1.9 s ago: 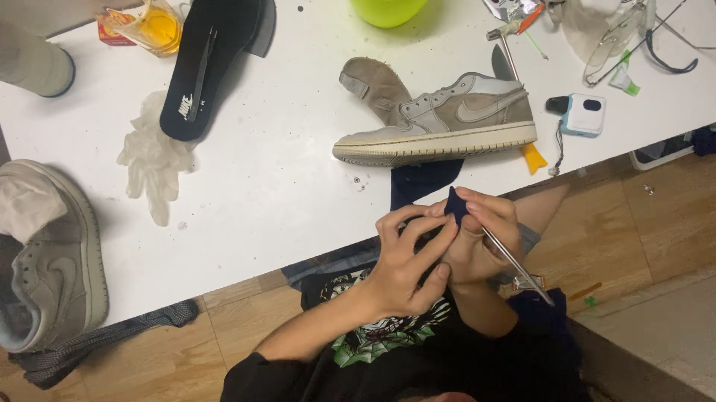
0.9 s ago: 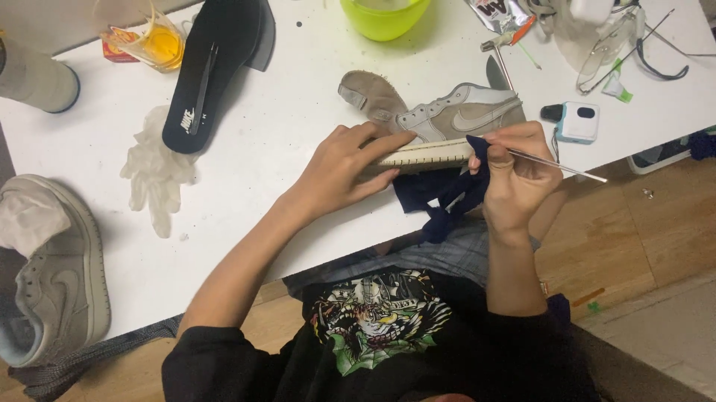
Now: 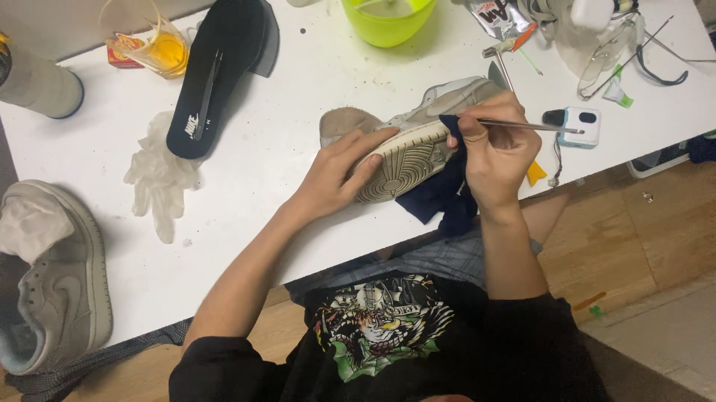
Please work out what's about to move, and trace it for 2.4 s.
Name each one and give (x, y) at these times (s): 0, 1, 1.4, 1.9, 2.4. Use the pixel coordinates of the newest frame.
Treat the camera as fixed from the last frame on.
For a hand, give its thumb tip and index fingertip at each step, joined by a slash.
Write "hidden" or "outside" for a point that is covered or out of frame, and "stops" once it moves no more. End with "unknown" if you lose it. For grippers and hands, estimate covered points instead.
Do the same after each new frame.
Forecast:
gray and beige low-top sneaker: (431, 147) (425, 166) stops
navy blue cloth: (445, 190) (442, 201) (438, 208) stops
slim silver metal tool: (518, 125) (509, 154) (496, 169) (492, 176) (498, 184)
left hand: (378, 154)/(397, 128) (366, 147)/(390, 135) (362, 149)/(387, 139) (364, 151)/(388, 141) (373, 240)/(396, 216)
right hand: (456, 109)/(454, 117) (447, 143)/(449, 147) (439, 161)/(441, 163) (437, 167)/(439, 167) (439, 171)/(439, 169)

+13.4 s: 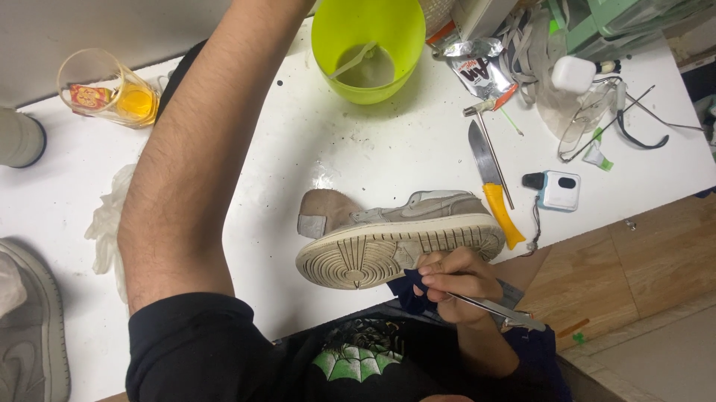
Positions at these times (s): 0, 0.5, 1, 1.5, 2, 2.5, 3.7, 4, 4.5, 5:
gray and beige low-top sneaker: (399, 241) (399, 241) (399, 241) (411, 219) (422, 219) (421, 220) (412, 219) stops
navy blue cloth: (412, 290) (411, 292) (408, 292) (405, 271) (401, 279) (395, 282) stops
slim silver metal tool: (487, 307) (486, 301) (486, 294) (481, 250) (459, 305) (441, 278) (421, 254) (424, 247) (425, 251) (418, 256)
right hand: (427, 290)/(422, 287) (424, 284)/(420, 279) (427, 282)/(427, 270) (435, 236)/(460, 233) (405, 273)/(417, 276) (393, 264)/(401, 265) (385, 255)/(391, 261) (382, 245)/(391, 252) (386, 253)/(394, 257) (382, 253)/(392, 262)

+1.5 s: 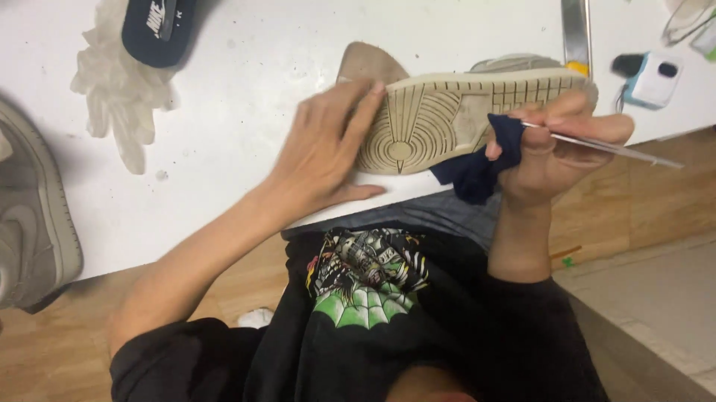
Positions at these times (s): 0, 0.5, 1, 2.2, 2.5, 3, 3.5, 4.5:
navy blue cloth: (479, 165) (453, 180) (450, 182) (455, 185) (456, 181) (457, 183) (456, 186) (461, 181)
slim silver metal tool: (593, 144) (518, 212) (509, 181) (495, 149) (501, 141) (501, 146) (490, 152) (461, 140)
left hand: (392, 191)/(373, 90) (397, 173)/(381, 87) (395, 170)/(379, 88) (399, 165)/(378, 87) (400, 168)/(378, 88) (400, 168)/(378, 88) (401, 171)/(379, 89) (382, 170)/(384, 83)
right hand: (534, 124)/(563, 123) (458, 174)/(473, 178) (449, 162)/(461, 163) (448, 148)/(453, 156) (446, 135)/(456, 145) (450, 146)/(458, 152) (443, 146)/(454, 158) (428, 120)/(438, 136)

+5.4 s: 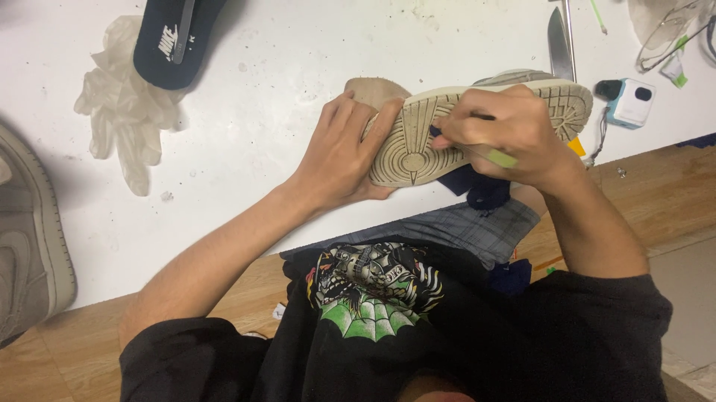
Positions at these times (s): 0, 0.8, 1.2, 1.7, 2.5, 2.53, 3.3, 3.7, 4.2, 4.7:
slim silver metal tool: (481, 151) (530, 203) (516, 203) (502, 179) (462, 163) (460, 164) (575, 193) (485, 247) (548, 221) (527, 211)
right hand: (440, 126)/(445, 139) (473, 168)/(474, 169) (459, 174)/(465, 175) (454, 155)/(464, 166) (432, 131)/(453, 149) (426, 135)/(454, 151) (507, 178)/(512, 171) (464, 214)/(475, 225) (497, 192)/(511, 190) (477, 172)/(483, 180)

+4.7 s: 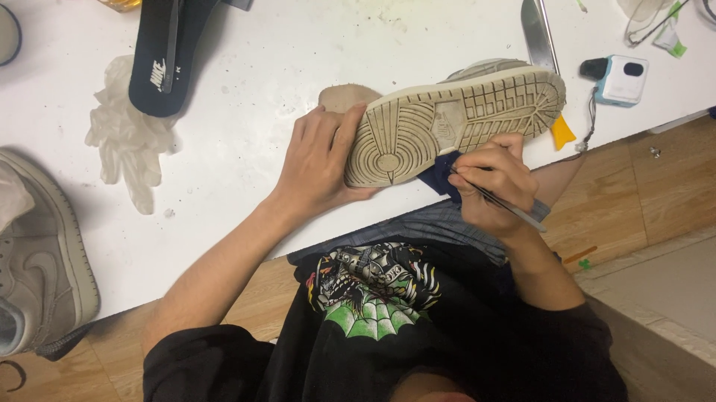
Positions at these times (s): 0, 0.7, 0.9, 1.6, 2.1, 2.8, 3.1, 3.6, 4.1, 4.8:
navy blue cloth: (444, 176) (448, 174) (449, 172) (439, 179) (446, 179) (449, 187) (425, 164) (452, 173) (467, 178) (488, 196)
slim silver metal tool: (500, 202) (472, 152) (473, 143) (496, 190) (466, 159) (411, 182) (462, 194) (515, 218) (512, 232) (530, 246)
left hand: (378, 184)/(362, 104) (388, 177)/(363, 108) (386, 177)/(361, 108) (374, 185)/(364, 102) (371, 180)/(365, 103) (383, 178)/(364, 110) (371, 183)/(364, 106) (371, 181)/(362, 103) (391, 198)/(383, 142) (472, 209)/(477, 193)
right hand: (447, 167)/(455, 174) (425, 130)/(445, 152) (418, 124)/(439, 141) (427, 160)/(442, 174) (432, 137)/(443, 154) (397, 118)/(407, 147) (417, 139)/(422, 153) (462, 160)/(469, 166) (481, 193)/(495, 200) (493, 212)/(511, 216)

